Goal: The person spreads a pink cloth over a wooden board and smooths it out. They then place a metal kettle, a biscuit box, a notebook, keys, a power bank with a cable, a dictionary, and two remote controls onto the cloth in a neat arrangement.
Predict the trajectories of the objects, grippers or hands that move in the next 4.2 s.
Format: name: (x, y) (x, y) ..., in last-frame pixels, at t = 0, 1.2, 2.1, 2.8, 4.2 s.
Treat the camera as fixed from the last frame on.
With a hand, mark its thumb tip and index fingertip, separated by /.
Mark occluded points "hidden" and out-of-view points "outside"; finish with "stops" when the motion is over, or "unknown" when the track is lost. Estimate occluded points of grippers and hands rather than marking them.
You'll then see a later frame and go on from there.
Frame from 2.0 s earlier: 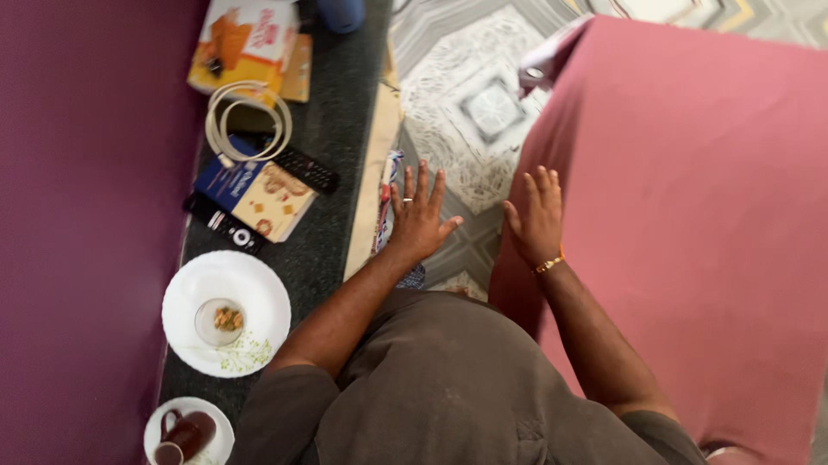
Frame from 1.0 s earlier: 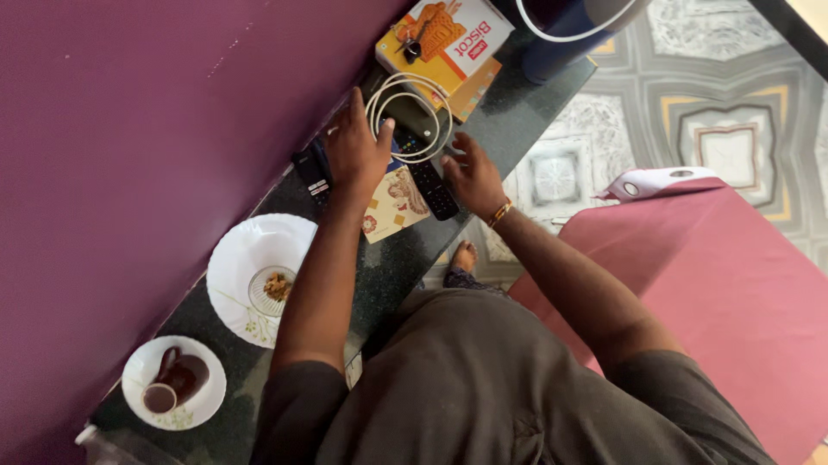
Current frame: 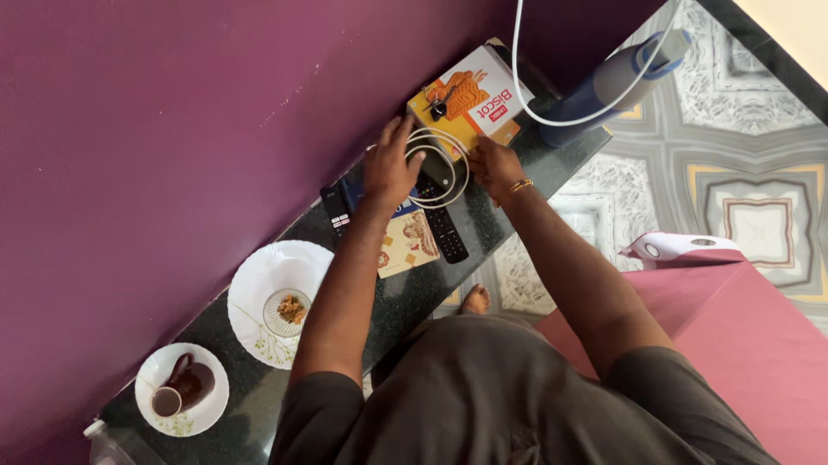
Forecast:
Biscot biscuit box: (470, 99) (475, 174) (545, 343) outside outside
coiled white cable: (432, 168) (402, 223) (543, 229) stops
left hand: (423, 157)/(408, 115) (388, 190)/(383, 175) (481, 326)/(483, 293) (622, 464)/(620, 447) outside/(653, 451)
right hand: (481, 135)/(476, 147) (515, 185)/(500, 182) (542, 361)/(528, 340) outside outside

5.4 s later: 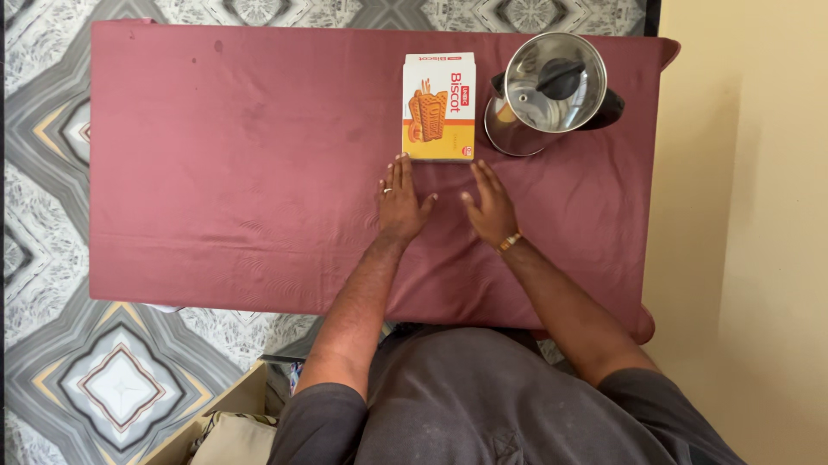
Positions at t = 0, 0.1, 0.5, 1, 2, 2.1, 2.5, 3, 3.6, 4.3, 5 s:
left hand: (435, 199)/(402, 155) (433, 199)/(399, 154) (433, 194)/(394, 145) (411, 223)/(369, 180) (242, 441)/outside (221, 451)/outside outside outside outside outside (153, 433)/(163, 418)
right hand: (465, 193)/(474, 166) (452, 187)/(462, 153) (451, 193)/(453, 157) (440, 201)/(447, 164) (256, 436)/(214, 430) (238, 450)/(193, 447) outside outside outside (115, 430)/(135, 422) (114, 416)/(99, 422)

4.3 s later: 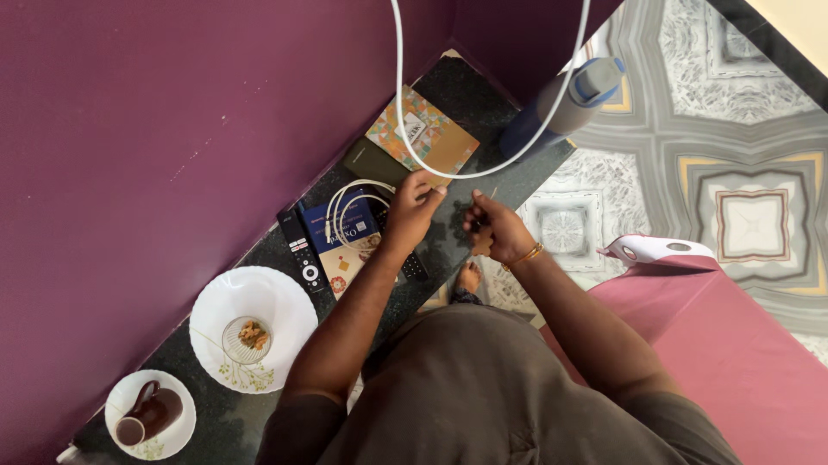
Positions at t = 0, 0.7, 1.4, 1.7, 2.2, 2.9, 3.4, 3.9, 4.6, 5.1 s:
patterned tan notebook: (422, 137) (407, 137) (405, 197) (422, 197) (469, 195) (570, 311) (593, 388) outside outside outside
key with teddy keychain: (483, 230) (473, 235) (462, 241) (477, 206) (514, 223) (593, 404) (548, 464) outside outside outside
left hand: (442, 189)/(433, 174) (429, 175)/(429, 177) (395, 251)/(386, 207) (392, 200)/(400, 200) (439, 202)/(455, 200) (530, 287)/(540, 295) (549, 351)/(547, 351) (520, 428)/(514, 426) (518, 392)/(514, 393) (515, 376)/(517, 367)
right hand: (478, 193)/(478, 211) (455, 149)/(454, 133) (453, 210)/(446, 212) (458, 225)/(460, 224) (482, 257)/(484, 245) (533, 371)/(536, 371) (499, 419)/(500, 414) outside (516, 464)/(510, 456) (525, 439)/(519, 431)

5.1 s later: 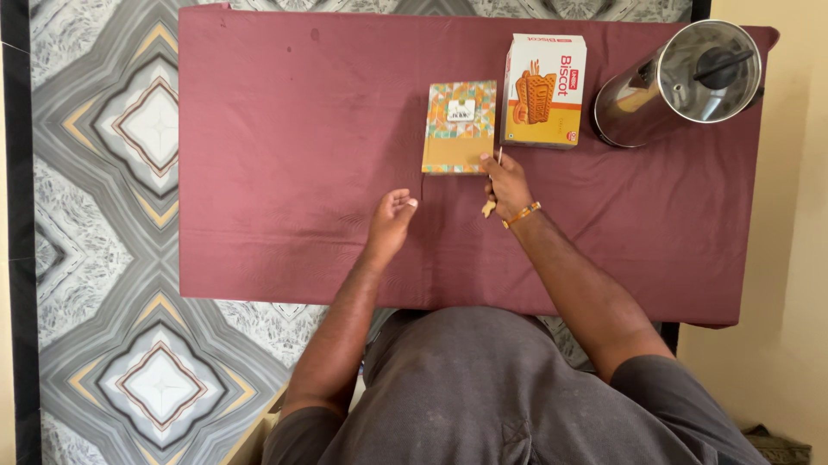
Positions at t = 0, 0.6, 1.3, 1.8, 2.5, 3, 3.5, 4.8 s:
patterned tan notebook: (459, 128) (447, 86) (458, 84) stops
key with teddy keychain: (490, 198) (478, 172) hidden hidden hidden (485, 175) (494, 151) (390, 92)
left hand: (415, 199)/(410, 188) (430, 219)/(416, 188) (398, 201)/(360, 168) (387, 199)/(348, 168) (263, 226)/(215, 225) (392, 218)/(353, 181) (423, 213)/(393, 173) (427, 213)/(397, 169)
right hand: (485, 156)/(480, 160) (474, 133)/(487, 121) (468, 202)/(469, 179) (467, 200)/(468, 175) (490, 197)/(496, 174) (482, 188)/(494, 174) (492, 168)/(499, 158) (420, 136)/(419, 109)

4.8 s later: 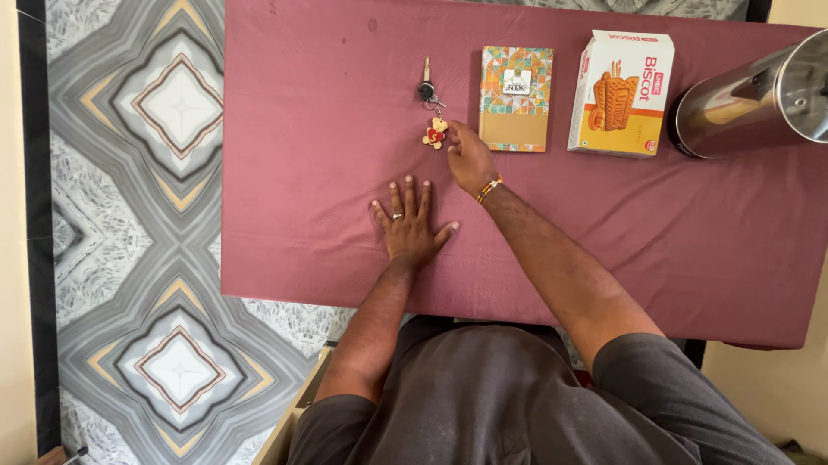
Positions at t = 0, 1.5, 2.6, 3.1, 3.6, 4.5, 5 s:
key with teddy keychain: (432, 110) (375, 11) stops
coiled white cable: hidden outside outside outside outside (277, 454) (326, 404)
left hand: (458, 227)/(426, 182) (386, 356)/(332, 365) outside outside outside outside outside/(316, 462)
right hand: (450, 147)/(449, 118) (405, 287)/(382, 270) (328, 455)/(295, 462) outside (254, 450)/(262, 449) (260, 423)/(265, 423) (312, 376)/(316, 379)

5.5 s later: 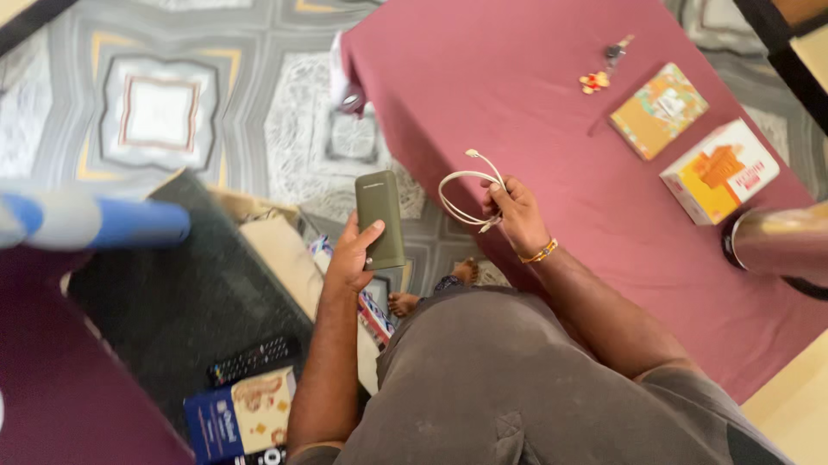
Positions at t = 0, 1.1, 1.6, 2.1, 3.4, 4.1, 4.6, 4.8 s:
key with teddy keychain: (605, 67) (605, 67) (605, 67) (605, 67) (605, 67) (605, 67) (604, 109) (605, 107)
dark green power bank: (379, 220) (546, 2) (594, 20) outside outside (601, 57) (579, 71) (579, 71)
coiled white cable: (471, 195) (577, 129) (567, 128) (561, 108) (558, 8) stops
left hand: (380, 224)/(378, 202) (521, 37)/(520, 26) (566, 55)/(565, 39) (581, 52)/(584, 34) (548, 70)/(547, 58) (537, 98)/(541, 79) (521, 98)/(533, 77) (518, 101)/(531, 80)
right hand: (495, 185)/(484, 186) (594, 146)/(585, 141) (578, 150)/(571, 143) (578, 120)/(570, 115) (536, 128)/(547, 121) (524, 129)/(550, 113) (539, 143)/(562, 135) (542, 141)/(565, 132)

